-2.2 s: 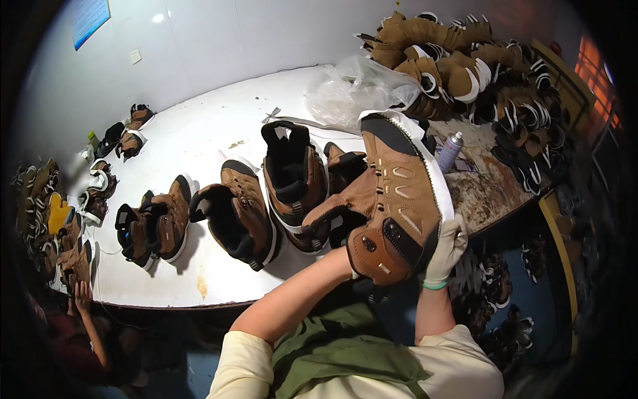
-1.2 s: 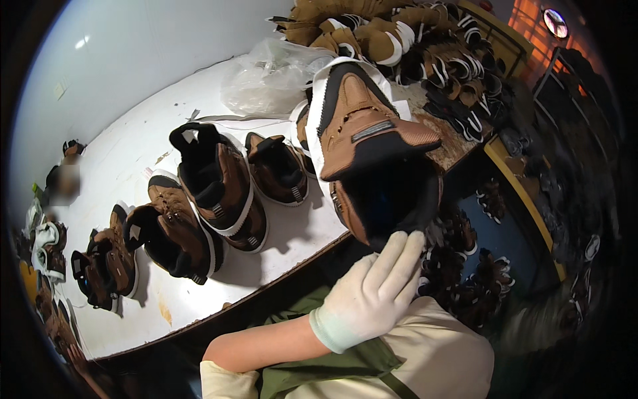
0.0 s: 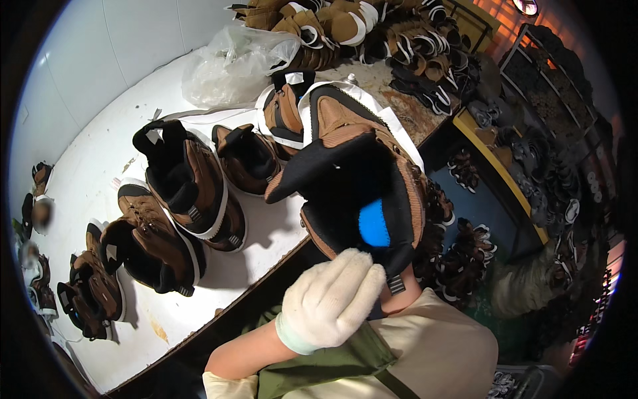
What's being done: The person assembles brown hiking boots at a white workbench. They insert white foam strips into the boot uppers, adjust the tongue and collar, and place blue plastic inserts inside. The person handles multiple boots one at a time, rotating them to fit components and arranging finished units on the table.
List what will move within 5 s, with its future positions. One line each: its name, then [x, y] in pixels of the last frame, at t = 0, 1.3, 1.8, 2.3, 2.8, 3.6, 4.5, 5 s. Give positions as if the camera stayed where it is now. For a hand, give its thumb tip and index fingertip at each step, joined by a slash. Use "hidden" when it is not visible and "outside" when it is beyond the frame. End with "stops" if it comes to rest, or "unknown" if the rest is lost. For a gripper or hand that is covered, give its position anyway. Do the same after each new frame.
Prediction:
brown boot upper: [354, 180] [234, 143] [253, 182] hidden hidden [213, 314] stops
brown boot upper: [184, 180] [176, 182] [168, 177] [224, 170] [237, 184] [213, 126] [204, 125] [226, 109]
left hand: [364, 282]/[375, 263] [202, 230]/[185, 210] [212, 223]/[197, 211] [226, 289]/[218, 287] [271, 311]/[271, 307] [234, 215]/[214, 165] [232, 220]/[230, 208] [189, 201]/[171, 174]
right hand: [409, 182]/[382, 163] [295, 128]/[290, 121] [308, 146]/[304, 148] [310, 151]/[303, 155] [319, 163]/[296, 151] [303, 113]/[265, 97] [289, 112]/[262, 109] [314, 103]/[269, 87]

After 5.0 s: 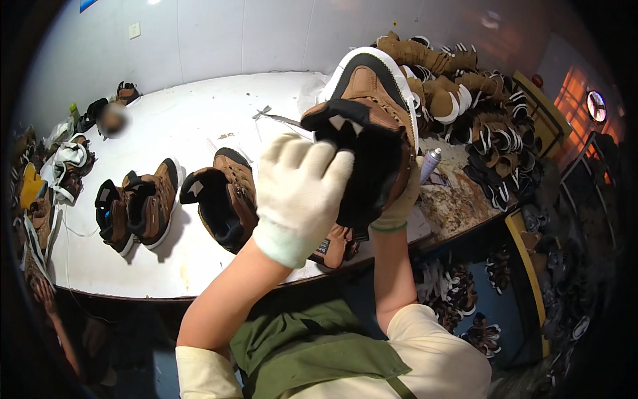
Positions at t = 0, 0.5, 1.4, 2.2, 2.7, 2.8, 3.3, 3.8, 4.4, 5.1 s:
brown boot upper: [337, 246] [337, 246] [337, 246] [337, 246] [337, 246] [337, 246] [337, 246] [336, 219] [432, 204] [338, 159]
brown boot upper: [367, 135] [365, 133] [304, 162] [348, 119] [378, 130] [378, 132] [311, 141] [282, 140] [303, 163] [318, 144]
left hand: [333, 178]/[337, 154] [356, 203]/[363, 167] [342, 200]/[344, 170] [351, 207]/[357, 174] [351, 247]/[370, 215] [353, 246]/[373, 214] [252, 198]/[242, 172] [253, 169]/[245, 153] [290, 194]/[282, 183] [322, 189]/[321, 149]
right hand: [420, 157]/[393, 134] [428, 160]/[395, 135] [383, 178]/[369, 152] [413, 141]/[381, 123] [428, 148]/[398, 122] [428, 148]/[399, 124] [394, 139]/[379, 142] [367, 219]/[366, 219] [426, 219]/[413, 223] [372, 166]/[362, 167]

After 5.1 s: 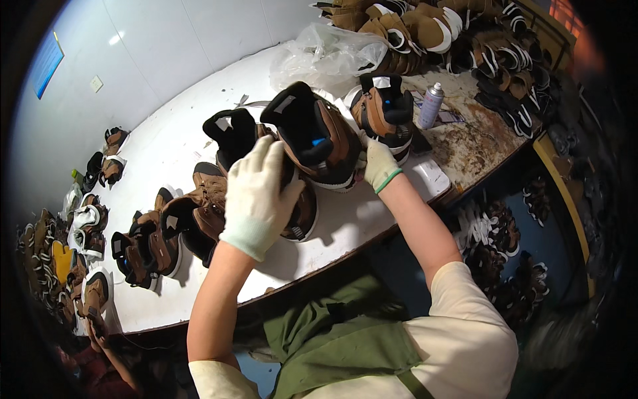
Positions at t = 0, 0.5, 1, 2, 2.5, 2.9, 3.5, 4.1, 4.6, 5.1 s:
brown boot upper: [244, 150] [254, 146] [254, 146] [261, 175] [263, 174] [256, 170] [256, 170] [261, 171] [264, 169] [275, 157]
brown boot upper: [197, 214] [197, 214] [197, 214] [197, 214] [197, 214] [197, 214] [197, 214] [223, 208] [222, 203] [245, 191]
left hand: [292, 182]/[275, 140] [323, 138]/[307, 119] [337, 145]/[324, 128] [273, 189]/[268, 185] [281, 199]/[278, 192] [287, 249]/[274, 217] [253, 270]/[210, 257] [267, 250]/[214, 228] [265, 243]/[214, 218] [283, 229]/[241, 210]
right hand: [361, 127]/[351, 131] [351, 129]/[346, 140] [365, 181]/[364, 170] [299, 230]/[305, 198] [306, 203]/[307, 184] [321, 212]/[321, 191] [266, 184]/[258, 145] [271, 207]/[272, 186] [279, 201]/[279, 184] [309, 172]/[305, 149]

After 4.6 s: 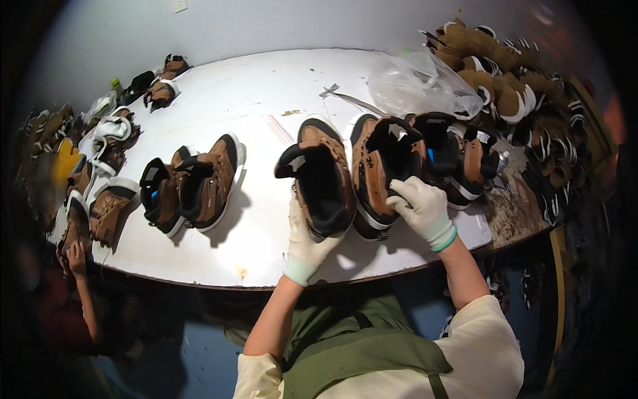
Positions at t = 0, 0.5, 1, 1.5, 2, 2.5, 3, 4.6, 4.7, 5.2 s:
brown boot upper: [386, 168] [396, 160] [389, 152] stops
brown boot upper: [319, 180] [340, 178] [331, 179] [320, 185] [282, 192] [288, 191] [323, 178] stops
left hand: [341, 235]/[296, 190] [359, 227]/[324, 194] [325, 230]/[299, 197] [272, 202]/[270, 184] [269, 200]/[266, 186] [265, 204]/[267, 188] [307, 210]/[292, 187] [286, 258]/[280, 247] [289, 259]/[283, 249] [290, 260]/[283, 250]
right hand: [386, 201]/[392, 187] [416, 186]/[419, 166] [463, 206]/[468, 196] [486, 171]/[480, 169] [447, 158]/[439, 154] [478, 181]/[477, 181] [476, 208]/[476, 211] [433, 217]/[428, 216] stops

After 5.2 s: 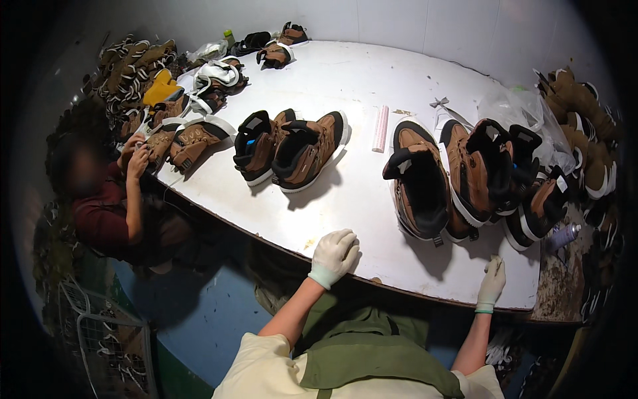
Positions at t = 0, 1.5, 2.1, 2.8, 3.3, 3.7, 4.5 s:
brown boot upper: [419, 185] [419, 185] [419, 185] [419, 185] [419, 185] [420, 178] [393, 185]
small metal snips: [496, 266] [497, 268] [497, 270] [490, 269] [493, 268] [447, 249] [415, 222]
left hand: [356, 248]/[354, 237] [357, 248]/[355, 239] [356, 248]/[355, 238] [347, 247]/[347, 237] [354, 250]/[351, 234] [422, 228]/[414, 211] [374, 213]/[360, 203]
right hand: [494, 260]/[490, 258] [495, 260]/[492, 257] [494, 263]/[491, 259] [489, 262]/[487, 259] [489, 262]/[486, 257] [442, 244]/[440, 238] [407, 220]/[407, 218]

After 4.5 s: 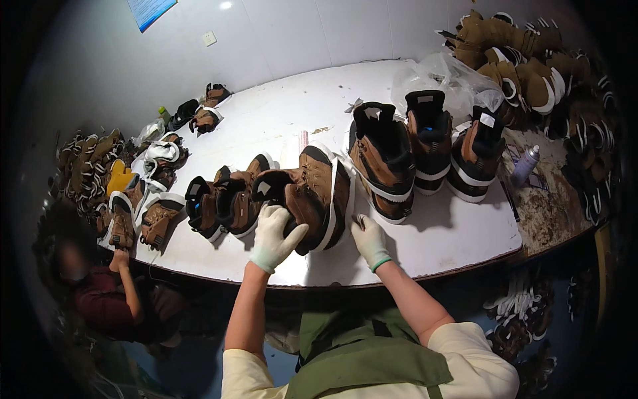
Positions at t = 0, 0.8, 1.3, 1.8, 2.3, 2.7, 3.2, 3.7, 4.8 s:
brown boot upper: [311, 199] [313, 191] [318, 186] [227, 254] [207, 267] [209, 266] [235, 247] [338, 203] [329, 190]
brown boot upper: hidden hidden hidden [236, 224] [204, 238] [206, 236] [247, 223] [362, 237] [310, 224]
small metal snips: [360, 222] [366, 217] [340, 219] [303, 221] [248, 223] [264, 221] hidden hidden hidden
left hand: [304, 229]/[291, 225] [330, 235]/[314, 223] [328, 230]/[314, 222] [270, 293]/[259, 280] [250, 307]/[238, 296] [256, 306]/[244, 295] [281, 299]/[265, 280] [362, 256]/[355, 244] [362, 239]/[357, 227]
right hand: [351, 223]/[352, 221] [357, 214]/[354, 212] [360, 198]/[355, 201] [280, 214]/[275, 217] [236, 232]/[227, 231] [248, 225]/[239, 224] [317, 209]/[304, 210] [376, 225]/[376, 219] [385, 227]/[381, 223]

